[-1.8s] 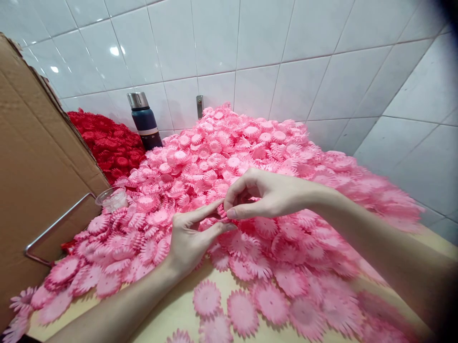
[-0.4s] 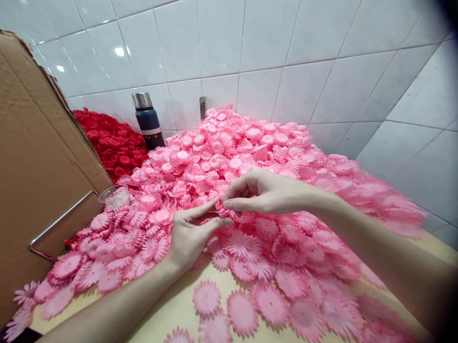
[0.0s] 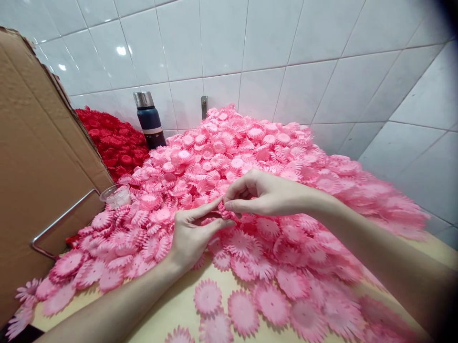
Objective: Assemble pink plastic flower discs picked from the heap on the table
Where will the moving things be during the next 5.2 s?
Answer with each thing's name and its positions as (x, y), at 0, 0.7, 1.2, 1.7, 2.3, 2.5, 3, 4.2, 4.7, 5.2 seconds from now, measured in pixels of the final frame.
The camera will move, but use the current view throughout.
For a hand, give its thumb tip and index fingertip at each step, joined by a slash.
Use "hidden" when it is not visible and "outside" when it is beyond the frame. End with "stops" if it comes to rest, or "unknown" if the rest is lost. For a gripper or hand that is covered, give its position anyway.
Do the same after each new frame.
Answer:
left hand: (231, 221)/(224, 198) (229, 216)/(221, 195) (227, 213)/(220, 199) (223, 205)/(222, 211) (221, 204)/(227, 211) (222, 205)/(227, 208) (226, 206)/(228, 210) (227, 208)/(232, 213) (225, 209)/(230, 216) (219, 209)/(226, 215)
right hand: (231, 210)/(233, 220) (235, 201)/(238, 210) (225, 211)/(229, 220) (228, 205)/(231, 215) (230, 203)/(235, 209) (230, 196)/(237, 205) (225, 208)/(233, 208) (227, 204)/(233, 215) (228, 209)/(230, 218) (234, 208)/(237, 218)

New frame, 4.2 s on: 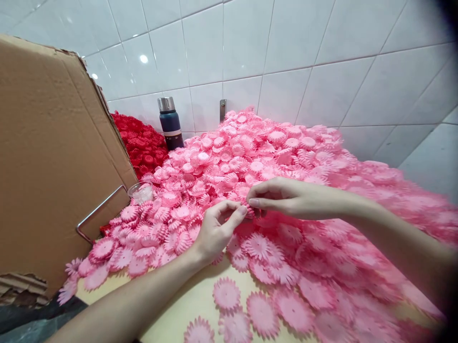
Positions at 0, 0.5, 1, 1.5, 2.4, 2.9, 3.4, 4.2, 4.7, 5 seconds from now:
small stack of pink flower discs: (248, 209) (248, 209) (247, 208) (243, 205) (242, 206) (248, 208) (239, 204) (245, 203) stops
left hand: (248, 209)/(252, 215) (246, 209)/(251, 217) (240, 209)/(247, 216) (232, 206)/(237, 215) (244, 207)/(242, 210) (245, 207)/(240, 220) (241, 208)/(243, 215) (240, 205)/(241, 228) (241, 207)/(241, 228) (248, 207)/(227, 213)
right hand: (249, 205)/(254, 216) (250, 209)/(250, 219) (255, 209)/(258, 219) (258, 198)/(259, 207) (249, 212)/(250, 213) (258, 196)/(262, 200) (245, 203)/(258, 207) (243, 185)/(260, 196) (275, 177)/(286, 175) (260, 200)/(257, 181)

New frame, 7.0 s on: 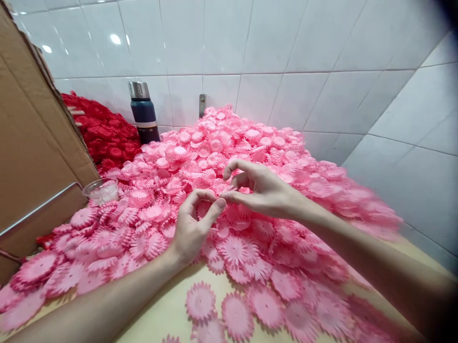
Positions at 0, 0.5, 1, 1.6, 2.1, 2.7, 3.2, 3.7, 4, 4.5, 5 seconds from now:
small stack of pink flower discs: (224, 197) (220, 206) (201, 199) (210, 199) (220, 200) (222, 200) (219, 204) (213, 197) (220, 199) (211, 200) (220, 196)
left hand: (223, 201)/(217, 202) (230, 208)/(226, 211) (204, 194)/(202, 202) (216, 199)/(213, 201) (224, 205)/(223, 198) (222, 203)/(222, 205) (228, 212)/(231, 212) (211, 196)/(212, 201) (220, 204)/(224, 201) (215, 203)/(207, 193) (219, 202)/(222, 192)
right hand: (223, 196)/(226, 185) (218, 210)/(229, 195) (253, 145)/(266, 145) (236, 172)/(242, 162) (227, 199)/(225, 200) (229, 198)/(231, 192) (217, 203)/(235, 190) (244, 157)/(253, 150) (224, 201)/(219, 197) (224, 191)/(235, 178) (227, 194)/(226, 193)

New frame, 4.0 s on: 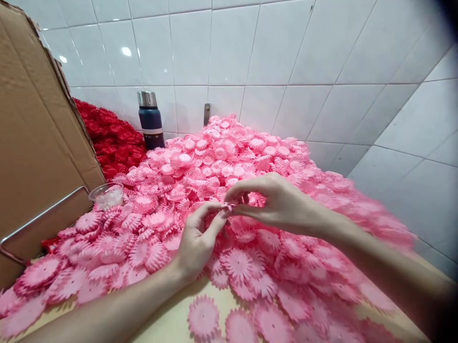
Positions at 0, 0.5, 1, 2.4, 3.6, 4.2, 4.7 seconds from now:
small stack of pink flower discs: (226, 209) (216, 209) (225, 205) (227, 209) (226, 207) (223, 208) (230, 209)
left hand: (226, 214)/(229, 210) (220, 212)/(212, 202) (224, 211)/(228, 201) (230, 215)/(231, 208) (224, 214)/(225, 206) (228, 213)/(228, 207) (231, 215)/(230, 205)
right hand: (230, 211)/(225, 207) (229, 200)/(241, 188) (233, 203)/(232, 202) (232, 211)/(237, 215) (234, 208)/(229, 206) (223, 204)/(224, 206) (232, 202)/(237, 205)

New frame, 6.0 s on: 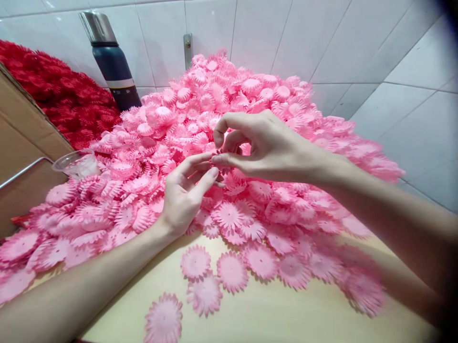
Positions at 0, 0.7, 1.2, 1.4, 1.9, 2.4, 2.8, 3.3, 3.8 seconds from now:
small stack of pink flower discs: (217, 162) (214, 167) (213, 168) (212, 170) (222, 169) (213, 174) (216, 167) (217, 170) (212, 167)
left hand: (220, 173)/(218, 157) (214, 171)/(214, 161) (217, 173)/(214, 163) (212, 171)/(212, 166) (225, 175)/(225, 166) (216, 171)/(216, 162) (225, 179)/(213, 153) (228, 179)/(216, 157) (214, 168)/(209, 164)
right hand: (219, 160)/(217, 154) (223, 170)/(223, 173) (217, 160)/(226, 166) (213, 167)/(222, 169) (231, 171)/(239, 174) (259, 111)/(264, 123) (215, 170)/(210, 156) (218, 159)/(215, 154) (217, 171)/(215, 171)

